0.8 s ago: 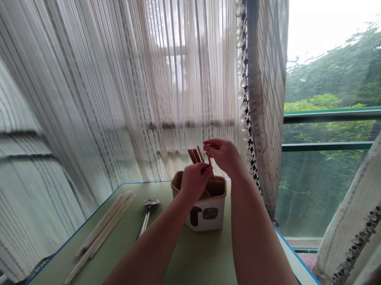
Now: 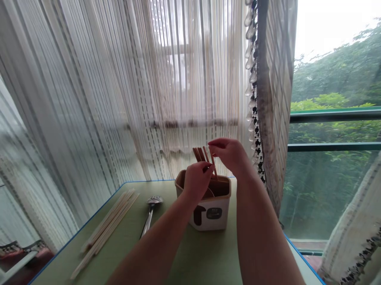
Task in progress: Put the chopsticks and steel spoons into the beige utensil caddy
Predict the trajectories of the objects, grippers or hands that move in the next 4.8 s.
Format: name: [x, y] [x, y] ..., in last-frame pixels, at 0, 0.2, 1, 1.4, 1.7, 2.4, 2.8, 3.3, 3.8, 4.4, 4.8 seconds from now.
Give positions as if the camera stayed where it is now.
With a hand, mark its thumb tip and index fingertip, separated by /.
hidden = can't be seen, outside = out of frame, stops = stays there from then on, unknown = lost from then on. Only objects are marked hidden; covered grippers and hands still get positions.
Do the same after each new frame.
bunch of brown wooden chopsticks: [201, 157] [201, 157] [205, 163] [211, 164] [223, 164] [226, 166] [226, 165] [225, 166] [223, 165] stops
left hand: [214, 166]/[215, 169] [212, 163]/[212, 168] [200, 158]/[198, 153] [206, 159]/[206, 155] [214, 166]/[218, 160] [215, 170]/[221, 163] [200, 163]/[201, 154] [199, 166]/[199, 159] [194, 169]/[191, 175] [149, 155]/[152, 158] [125, 196]/[130, 196]
right hand: [210, 147]/[207, 145] [209, 146]/[208, 146] [206, 151]/[204, 151] [208, 151]/[207, 152] [220, 147]/[219, 148] [222, 147]/[222, 147] [221, 144]/[222, 143] [217, 146]/[218, 142] [217, 145]/[218, 141] [214, 134]/[218, 121] [130, 191]/[130, 183]

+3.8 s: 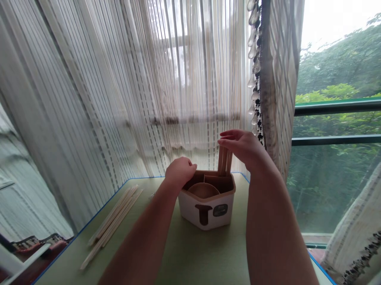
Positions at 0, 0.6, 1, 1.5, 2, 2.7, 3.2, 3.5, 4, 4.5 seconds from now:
beige utensil caddy: [207, 200] [199, 211] stops
perforated steel spoon: [155, 206] [155, 206] [155, 206] [155, 206] [99, 275] outside outside outside outside outside
left hand: [196, 165]/[192, 171] [149, 151]/[153, 154] [128, 192]/[133, 192] [146, 200]/[148, 201] [150, 201]/[150, 203] [146, 193]/[145, 190] [142, 196]/[144, 191] [138, 194]/[140, 189] [139, 200]/[143, 192] [131, 197]/[132, 188]
right hand: [218, 140]/[219, 136] [215, 128]/[219, 115] [132, 187]/[132, 179] [148, 222]/[153, 215] [153, 223]/[151, 220] [150, 216]/[149, 211] [145, 217]/[145, 212] [137, 224]/[140, 218] [144, 218]/[142, 214] [142, 221]/[140, 217]

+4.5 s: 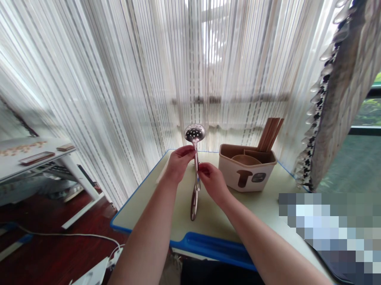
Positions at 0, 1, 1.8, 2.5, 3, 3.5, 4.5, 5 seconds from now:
perforated steel spoon: [196, 157] [196, 154] [263, 123] [289, 122] [273, 132] [270, 135] [288, 149] [282, 155]
left hand: [196, 152]/[194, 147] [196, 152]/[193, 147] [278, 110]/[272, 107] [296, 116]/[295, 111] [282, 122]/[279, 121] [277, 129]/[274, 127] [287, 155]/[290, 155] [280, 160]/[283, 159]
right hand: [199, 171]/[197, 168] [198, 173]/[195, 174] [253, 145]/[248, 142] [276, 139]/[268, 138] [269, 147]/[262, 145] [288, 148]/[282, 141] [328, 139]/[332, 133] [319, 146]/[320, 143]

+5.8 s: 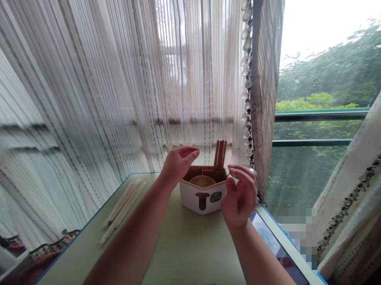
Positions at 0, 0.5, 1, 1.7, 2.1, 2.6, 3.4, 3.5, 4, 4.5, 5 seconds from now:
slotted steel spoon: [160, 200] [160, 200] [160, 200] [159, 217] [161, 217] [164, 214] [166, 208] [165, 207] [164, 203] [161, 195] [166, 188]
left hand: [198, 151]/[198, 150] [158, 183]/[154, 186] [165, 197]/[160, 199] [166, 193]/[165, 193] [167, 193]/[167, 191] [169, 190]/[168, 187] [165, 192]/[166, 189] [166, 192]/[166, 191] [158, 174]/[159, 175] [164, 174]/[165, 171] [165, 173]/[166, 172]
right hand: [232, 181]/[233, 171] [168, 214]/[163, 209] [167, 214]/[164, 213] [166, 214]/[163, 216] [166, 208]/[166, 218] [164, 213]/[164, 213] [169, 208]/[166, 207] [168, 207]/[166, 205] [168, 205]/[166, 203] [163, 206]/[163, 206] [166, 203]/[165, 206]

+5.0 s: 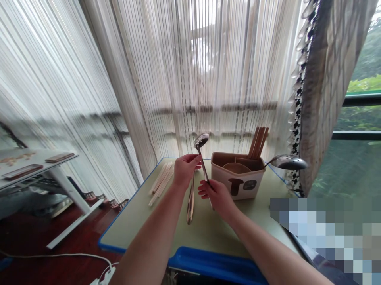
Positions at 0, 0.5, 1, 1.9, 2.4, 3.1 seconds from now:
slotted steel spoon: [204, 169] [203, 170] [225, 155] [249, 136] [263, 133] [270, 127]
left hand: [202, 155]/[200, 155] [204, 157]/[202, 156] [228, 148]/[229, 146] [248, 122]/[240, 120] [257, 124]/[250, 119] [260, 125]/[253, 123]
right hand: [202, 182]/[200, 186] [201, 185]/[198, 187] [214, 176]/[210, 173] [235, 161]/[233, 155] [251, 159]/[249, 152] [259, 157]/[256, 147]

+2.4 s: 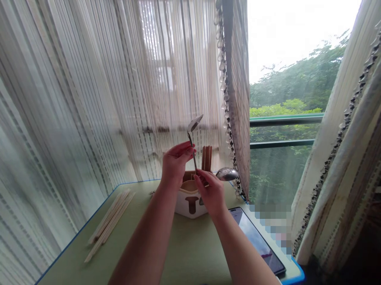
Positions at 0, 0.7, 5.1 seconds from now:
slotted steel spoon: [194, 158] [196, 153] [215, 176]
left hand: [194, 149]/[191, 143] [197, 149]/[194, 147] [214, 183]/[215, 179]
right hand: [198, 178]/[196, 171] [203, 175]/[201, 166] [237, 166]/[238, 165]

